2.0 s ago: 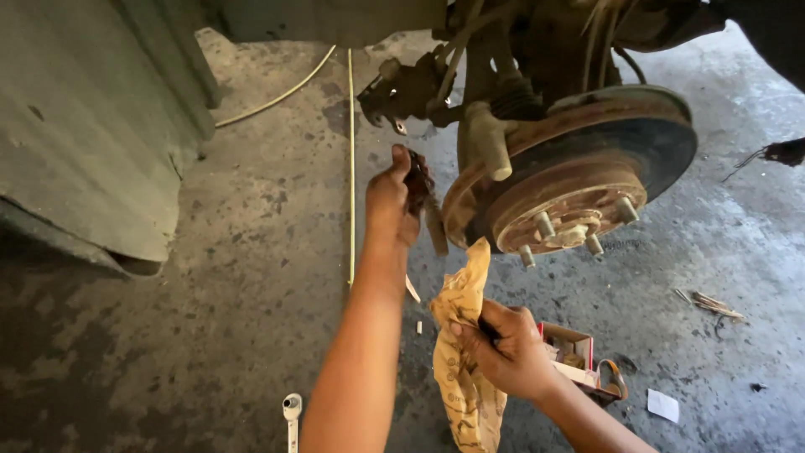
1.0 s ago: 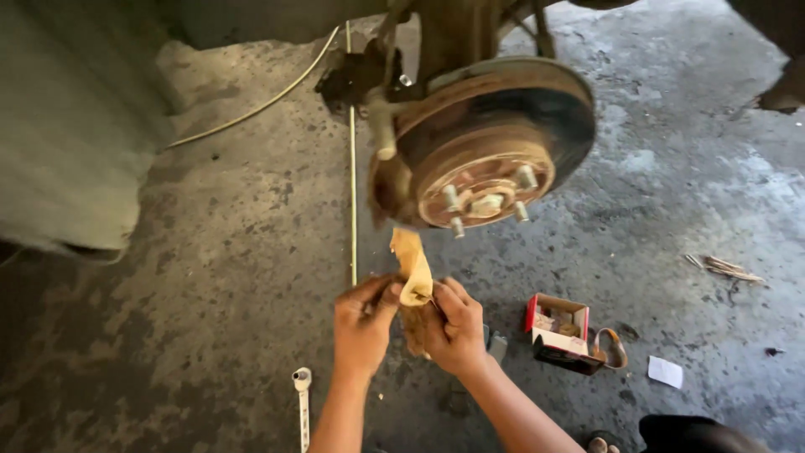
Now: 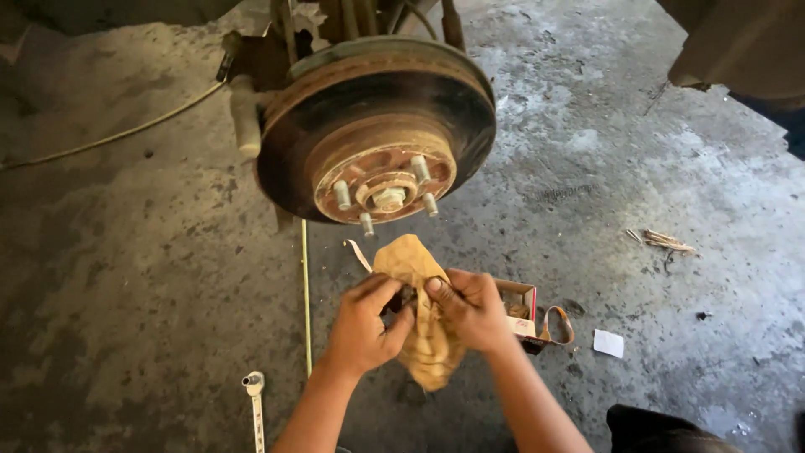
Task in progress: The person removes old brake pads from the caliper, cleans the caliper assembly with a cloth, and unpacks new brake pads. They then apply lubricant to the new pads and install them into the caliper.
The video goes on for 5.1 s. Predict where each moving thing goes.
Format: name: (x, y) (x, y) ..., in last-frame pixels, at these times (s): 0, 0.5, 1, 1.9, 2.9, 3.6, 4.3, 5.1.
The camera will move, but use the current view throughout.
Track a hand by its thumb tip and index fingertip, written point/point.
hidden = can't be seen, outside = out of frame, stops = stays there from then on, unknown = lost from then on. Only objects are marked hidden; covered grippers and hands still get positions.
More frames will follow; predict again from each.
tan cleaning cloth: (423, 312) (466, 263) (479, 240) (455, 378) stops
metal caliper slide pin: (406, 294) (437, 271) (441, 267) (446, 262) (447, 259) (434, 265) (432, 290) (434, 335)
red and black cardboard box: (518, 315) (518, 315) (518, 315) (518, 315) (502, 324) (510, 331) (513, 325) (534, 323)
left hand: (409, 304)/(410, 291) (419, 273)/(424, 299) (463, 257)/(464, 266) (433, 274)/(439, 281) (437, 274)/(446, 271) (435, 280)/(441, 278) (435, 306)/(439, 301) (438, 339)/(431, 334)
right hand: (428, 285)/(447, 306) (480, 244)/(483, 256) (470, 235)/(473, 240) (476, 303)/(478, 297) (497, 298)/(496, 301) (499, 308)/(499, 299) (501, 303)/(501, 297) (487, 288)/(483, 282)

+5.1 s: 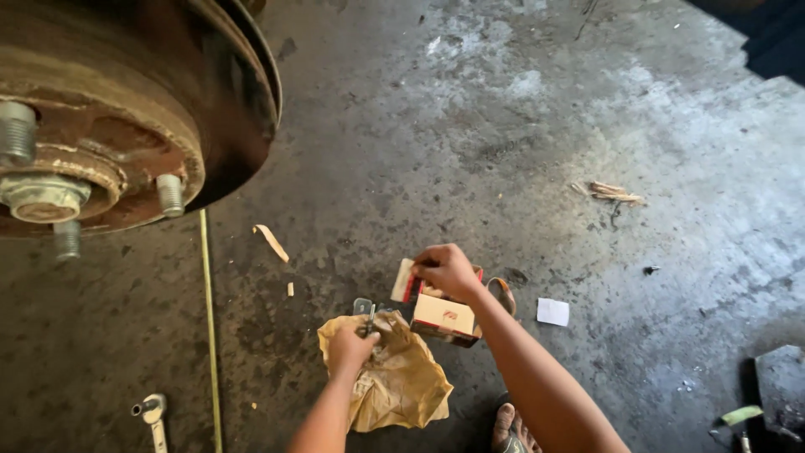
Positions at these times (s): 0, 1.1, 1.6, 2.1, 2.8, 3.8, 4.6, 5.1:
red, white and black grease packet: (406, 282) (383, 274) (387, 273) (359, 249) (354, 231) (388, 278) (375, 261) (382, 254)
left hand: (372, 328)/(366, 322) (373, 271)/(368, 276) (375, 258)/(369, 274) (327, 226)/(349, 238) (366, 241)/(355, 223) (381, 270)/(367, 283) (374, 267)/(370, 272) (379, 256)/(368, 271)
right hand: (418, 267)/(413, 261) (392, 267)/(386, 262) (389, 241)/(383, 246) (386, 248)/(385, 255) (394, 238)/(392, 236) (387, 261)/(389, 264) (381, 246)/(380, 248) (383, 228)/(380, 227)

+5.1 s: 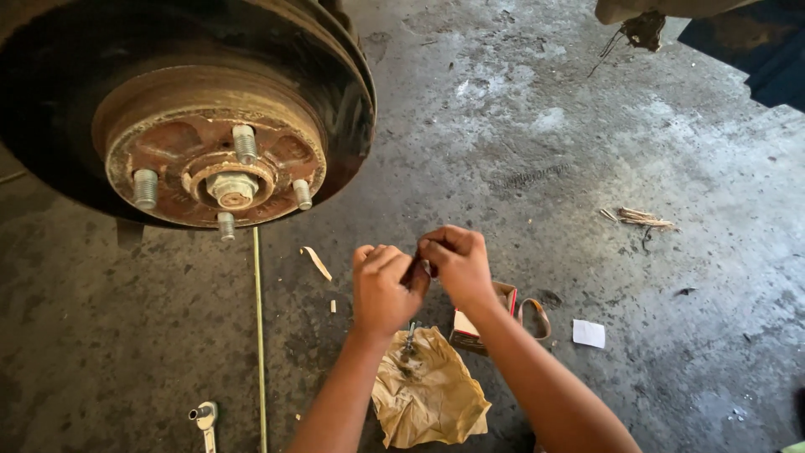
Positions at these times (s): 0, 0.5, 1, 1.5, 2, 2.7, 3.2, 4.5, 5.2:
red, white and black grease packet: (421, 267) (391, 261) (404, 241) (399, 249) (400, 243) (403, 244) (401, 246) (405, 238) (407, 274)
left hand: (419, 268)/(410, 281) (394, 257)/(403, 260) (401, 264)/(392, 235) (412, 258)/(401, 253) (402, 247)/(408, 252) (402, 244)/(404, 244) (407, 248)/(406, 249) (394, 245)/(403, 228) (399, 284)/(401, 290)
right hand: (422, 243)/(419, 243) (537, 218)/(557, 200) (396, 263)/(395, 239) (411, 256)/(414, 265) (412, 262)/(421, 263) (439, 276)/(414, 232) (442, 277)/(415, 238) (444, 275)/(405, 238) (470, 258)/(433, 219)

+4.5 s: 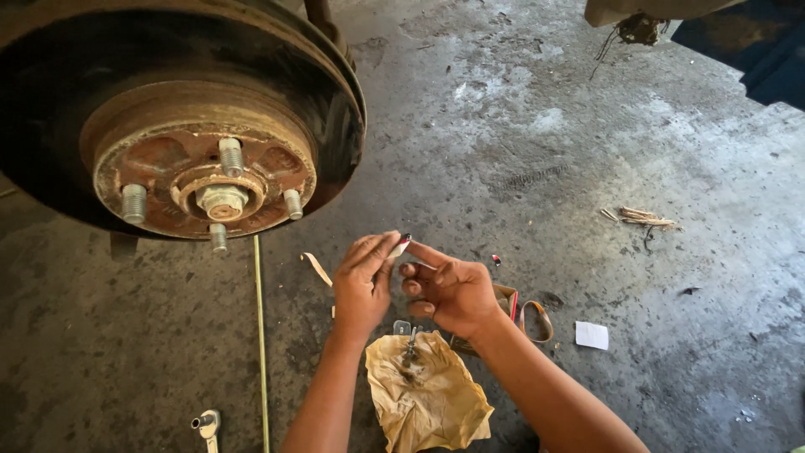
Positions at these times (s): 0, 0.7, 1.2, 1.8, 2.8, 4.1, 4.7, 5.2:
metal caliper slide pin: (411, 344) (411, 344) (407, 344) (413, 313) (344, 313) (346, 305) (361, 276) (354, 250)
red, white and black grease packet: (399, 247) (404, 281) (447, 385) stops
left hand: (389, 254)/(398, 236) (396, 291)/(399, 297) (409, 360)/(394, 348) (402, 316)/(399, 324) (337, 290)/(339, 270) (350, 286)/(342, 272) (340, 272)/(350, 284) (340, 268)/(336, 251)
right hand: (440, 283)/(401, 245) (466, 265)/(428, 225) (470, 250)/(439, 243) (470, 208)/(439, 215) (418, 355)/(384, 286) (412, 307)/(408, 242) (415, 308)/(416, 235) (453, 305)/(424, 206)

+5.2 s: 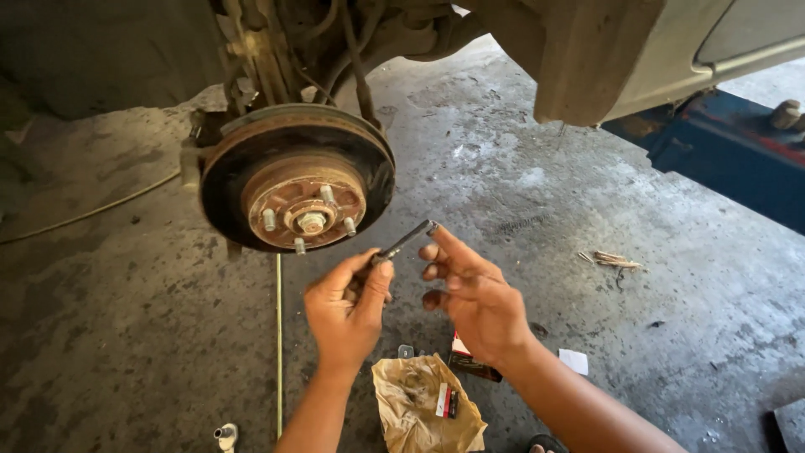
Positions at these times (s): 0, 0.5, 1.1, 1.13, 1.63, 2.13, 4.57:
metal caliper slide pin: (402, 242) (398, 241) (395, 243) (395, 243) (381, 244) (365, 251) hidden
left hand: (383, 263)/(381, 254) (386, 266)/(374, 248) (378, 269)/(369, 256) (378, 270)/(369, 258) (358, 273)/(358, 264) (332, 275)/(343, 264) (241, 183)/(252, 181)
right hand: (452, 290)/(434, 231) (482, 276)/(436, 216) (464, 279)/(406, 245) (462, 281)/(403, 248) (449, 282)/(421, 216) (420, 289)/(374, 243) (479, 99)/(492, 100)

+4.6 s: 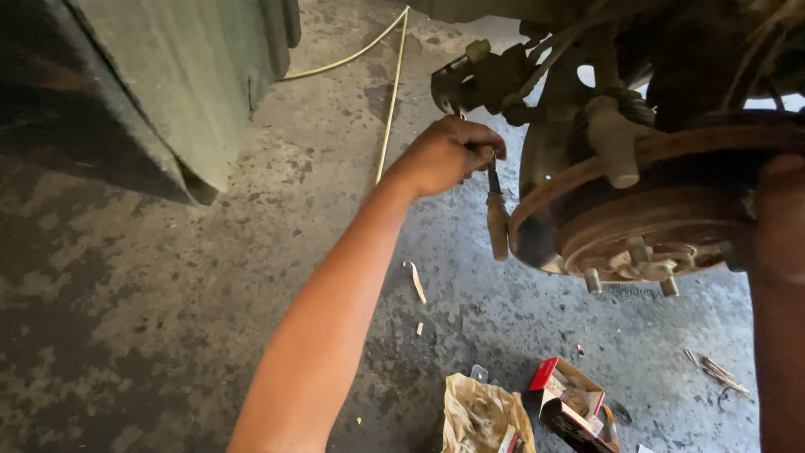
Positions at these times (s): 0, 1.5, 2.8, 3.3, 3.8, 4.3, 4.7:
tan cleaning cloth: (485, 416) (485, 416) (485, 416) (476, 420) (505, 359) (459, 312) (380, 224)
left hand: (492, 151)/(506, 155) (516, 179)/(524, 182) (414, 310)/(410, 309) (443, 387)/(439, 397) (497, 348)/(499, 342) (500, 296)/(494, 269) (358, 176)/(374, 166)
right hand: outside (790, 157)/outside outside (523, 414)/(521, 384) (542, 375)/(545, 349) (462, 291)/(443, 275) (448, 343)/(445, 334)

